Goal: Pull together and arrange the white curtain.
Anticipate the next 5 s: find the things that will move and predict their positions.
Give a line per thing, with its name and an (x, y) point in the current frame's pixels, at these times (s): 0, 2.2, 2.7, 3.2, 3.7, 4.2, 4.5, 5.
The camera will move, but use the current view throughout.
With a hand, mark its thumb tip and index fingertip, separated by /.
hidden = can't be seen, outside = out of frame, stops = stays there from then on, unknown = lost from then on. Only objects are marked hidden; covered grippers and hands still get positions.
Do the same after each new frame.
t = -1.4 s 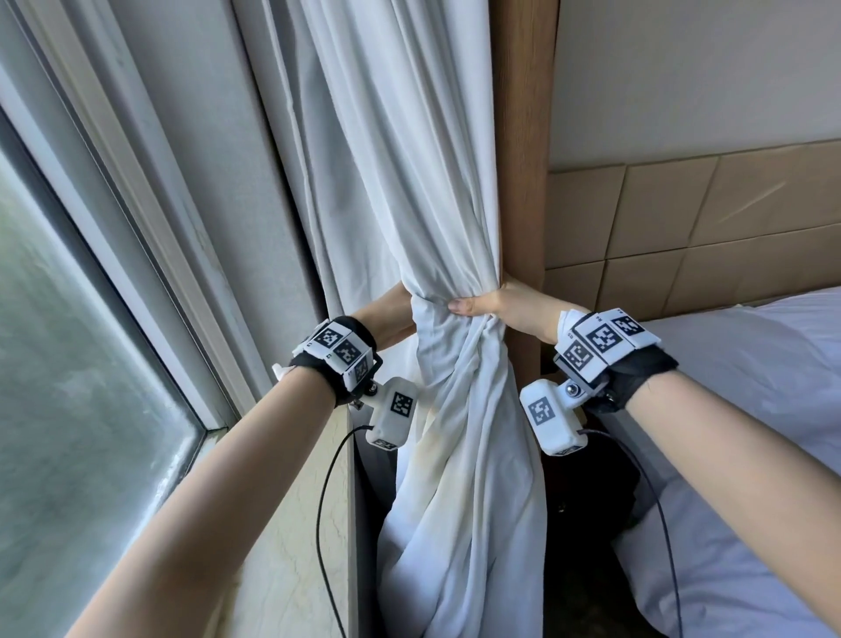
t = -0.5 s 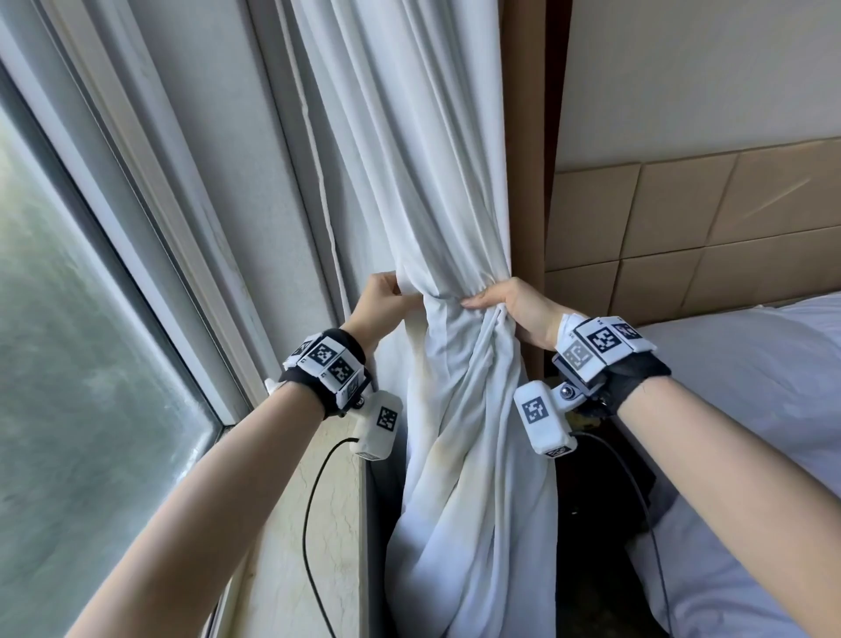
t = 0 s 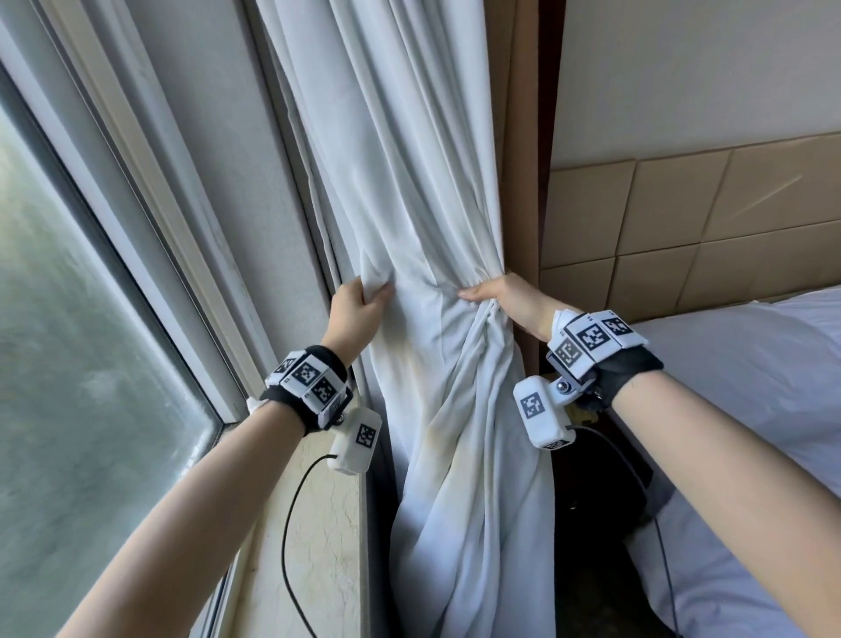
white sheer curtain: (436, 283) (439, 287) (434, 292) (413, 288) (420, 280) (422, 276) (440, 277) (436, 286)
right hand: (451, 292)/(450, 300) (439, 317)/(430, 307) (447, 307)/(442, 294) (444, 290)/(451, 274) (454, 290)/(459, 275) (444, 296)/(453, 297) (456, 295)/(453, 290) (440, 291)/(446, 284)

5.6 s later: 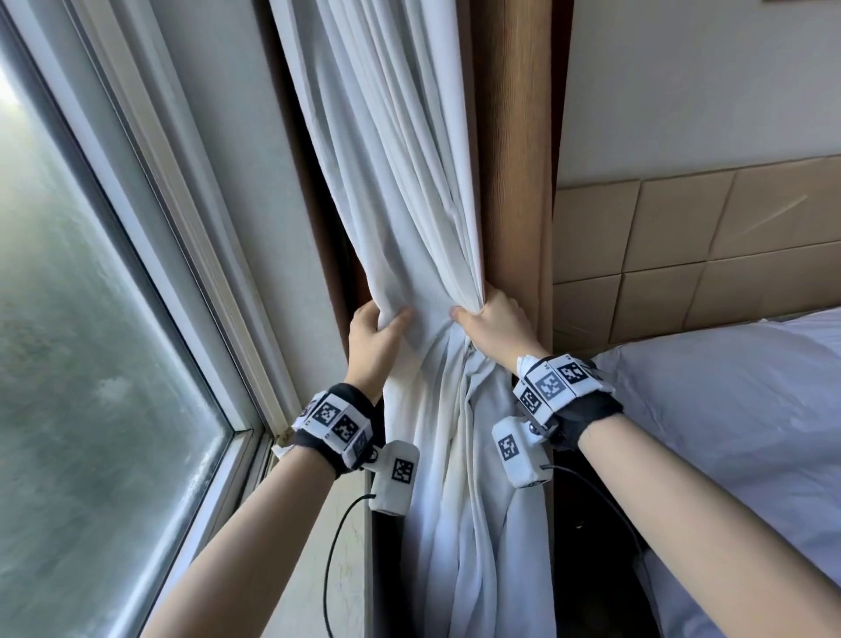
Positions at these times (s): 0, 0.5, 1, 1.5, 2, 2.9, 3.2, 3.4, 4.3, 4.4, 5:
white sheer curtain: (431, 300) (445, 293) (447, 279) (458, 296) (448, 290) (446, 265) (447, 275) (443, 275) (460, 393) (464, 392) (466, 387)
brown curtain: (516, 224) (516, 224) (516, 224) (507, 228) (514, 215) (517, 171) (520, 181) (517, 172) (460, 231) (462, 239) (431, 284)
left hand: (409, 310)/(411, 316) (422, 319)/(419, 346) (448, 322)/(454, 331) (416, 328)/(401, 342) (395, 331)/(401, 352) (380, 145)/(398, 137) (398, 269)/(406, 282) (379, 268)/(386, 290) (445, 312)/(458, 299) (435, 326)/(459, 300) (445, 431)/(440, 450)
right hand: (452, 309)/(458, 301) (454, 308)/(456, 298) (441, 292)/(455, 295) (457, 322)/(452, 308) (456, 309)/(469, 298) (454, 315)/(462, 307) (455, 314)/(465, 313) (454, 312)/(463, 312) (437, 342)/(417, 313) (426, 338)/(419, 311) (438, 312)/(445, 290)

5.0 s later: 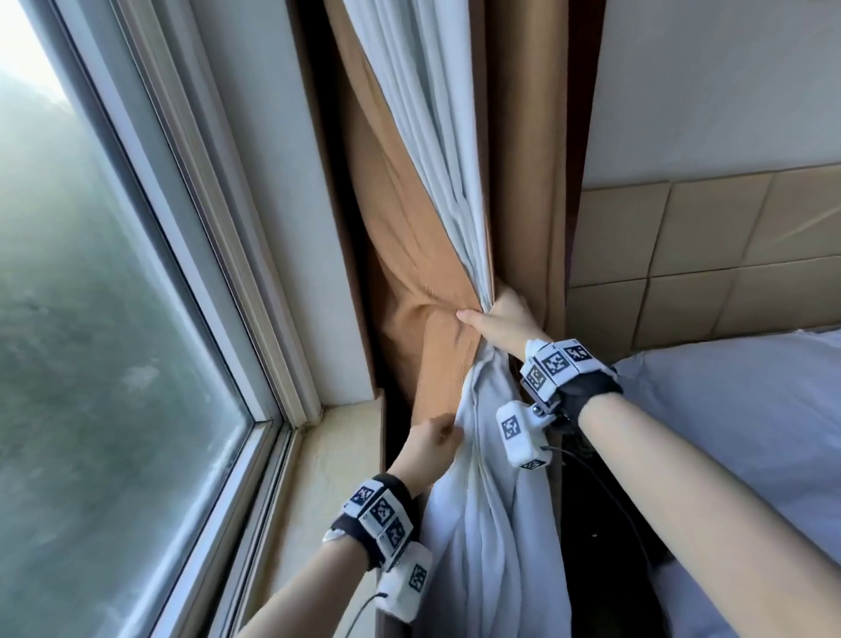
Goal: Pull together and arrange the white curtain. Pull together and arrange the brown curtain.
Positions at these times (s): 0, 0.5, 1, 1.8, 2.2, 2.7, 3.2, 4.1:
white sheer curtain: (484, 388) (488, 385) (498, 387) (508, 386) (519, 396) (525, 410) (548, 417) (474, 393)
brown curtain: (453, 283) (457, 287) (463, 292) (465, 299) (471, 311) (478, 322) (497, 326) (510, 244)
left hand: (461, 431)/(455, 450) (468, 433)/(450, 461) (492, 470)/(496, 474) (449, 618)/(447, 587) outside outside (525, 398)/(520, 417) (468, 291)/(445, 262)
right hand: (457, 312)/(465, 290) (457, 316)/(473, 303) (463, 313)/(477, 294) (475, 306)/(482, 286) (477, 313)/(486, 293) (489, 319)/(492, 304) (517, 316)/(523, 293) (496, 317)/(491, 304)

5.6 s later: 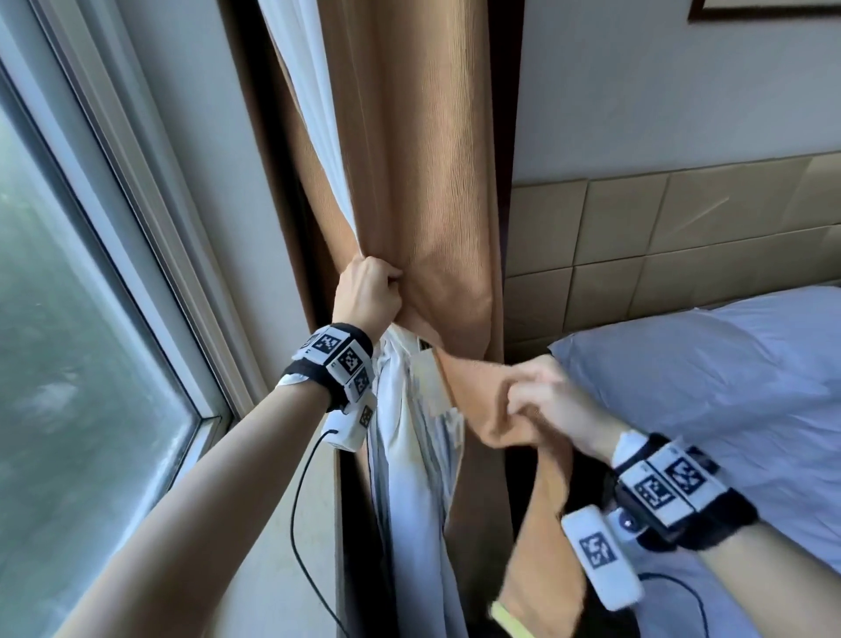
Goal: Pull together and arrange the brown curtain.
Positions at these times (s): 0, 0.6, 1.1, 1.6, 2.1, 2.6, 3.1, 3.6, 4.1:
white sheer curtain: (401, 395) (392, 403) (398, 390) (395, 396) (392, 395) (400, 391) (416, 387) (411, 376) (406, 382)
brown curtain: (440, 263) (439, 265) (437, 260) (432, 272) (432, 259) (424, 255) (434, 258) (429, 250) (406, 261)
left hand: (388, 285)/(406, 283) (386, 288)/(403, 285) (401, 298)/(407, 310) (401, 292)/(394, 302) (394, 292)/(417, 252) (419, 267)/(415, 295) (444, 279)/(420, 292) (391, 289)/(404, 204) (395, 295)/(395, 253)
right hand: (501, 409)/(513, 419) (469, 332)/(509, 280) (426, 346)/(427, 307) (420, 354)/(416, 290) (483, 302)/(521, 250) (435, 342)/(431, 325) (444, 345)/(440, 335) (461, 313)/(454, 297) (459, 294)/(456, 263)

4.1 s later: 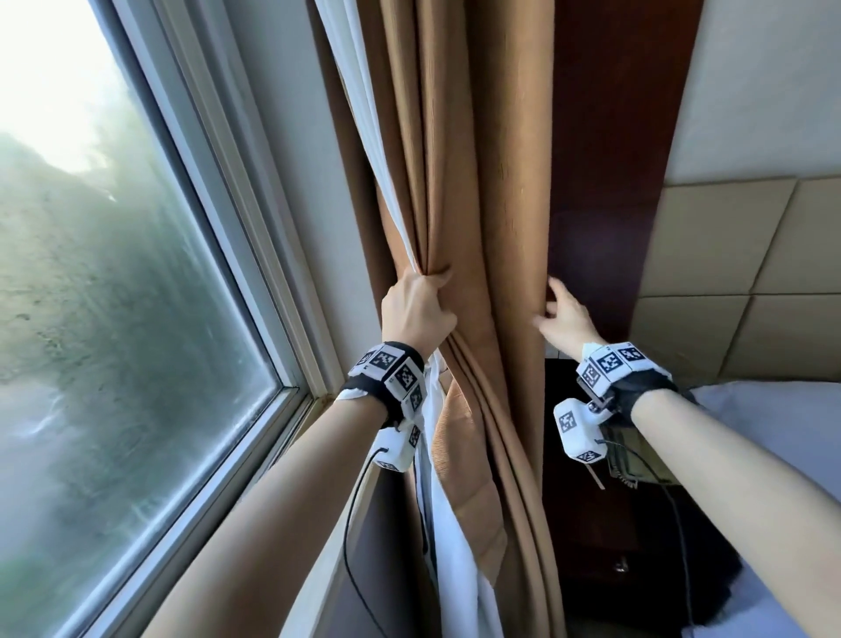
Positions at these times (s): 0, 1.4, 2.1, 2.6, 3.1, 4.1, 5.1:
white sheer curtain: (431, 408) (409, 539) (425, 528) (406, 525) (418, 536) (425, 541) (447, 537)
brown curtain: (467, 276) (429, 260) (453, 264) (424, 261) (427, 263) (441, 258) (435, 275)
left hand: (437, 314)/(450, 268) (388, 315)/(402, 232) (428, 294)/(432, 268) (398, 301)/(399, 302) (391, 298)/(420, 266) (420, 305)/(410, 309) (401, 305)/(414, 262)
right hand: (530, 319)/(537, 283) (470, 320)/(498, 281) (474, 375)/(477, 359) (424, 362)/(421, 350) (477, 307)/(509, 279) (452, 373)/(439, 364) (486, 298)/(496, 285)

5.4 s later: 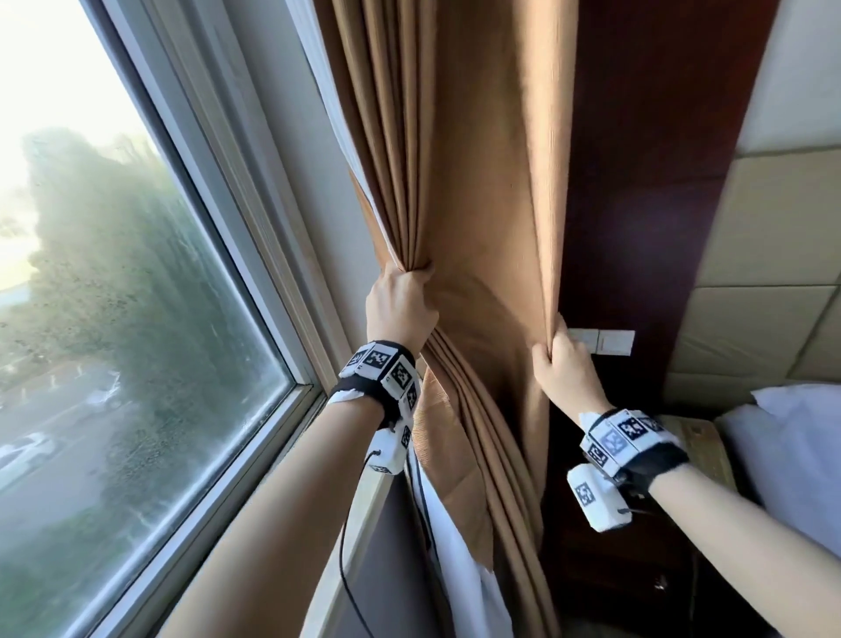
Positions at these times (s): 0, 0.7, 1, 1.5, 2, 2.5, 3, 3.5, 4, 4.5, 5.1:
white sheer curtain: (457, 566) (446, 587) (449, 570) (454, 530) (456, 548) (428, 590) (420, 594) (442, 560) (466, 545) (463, 576) (435, 621)
brown curtain: (460, 270) (455, 271) (451, 264) (453, 252) (466, 263) (449, 259) (438, 268) (429, 265) (426, 273) (456, 261) (442, 270)
left hand: (418, 300)/(435, 268) (426, 311)/(418, 305) (412, 313)/(426, 232) (422, 308)/(436, 267) (414, 303)/(430, 266) (429, 318)/(449, 284) (416, 315)/(404, 318) (405, 310)/(391, 318) (409, 306)/(397, 316) (443, 302)/(427, 320) (423, 310)/(405, 312)
right hand: (538, 343)/(549, 319) (465, 377)/(451, 355) (523, 332)/(514, 286) (520, 286)/(530, 260) (603, 318)/(598, 312) (493, 361)/(498, 347) (461, 386)/(451, 380) (505, 295)/(546, 250) (499, 308)/(504, 313) (467, 374)/(472, 349) (427, 387)/(427, 371)

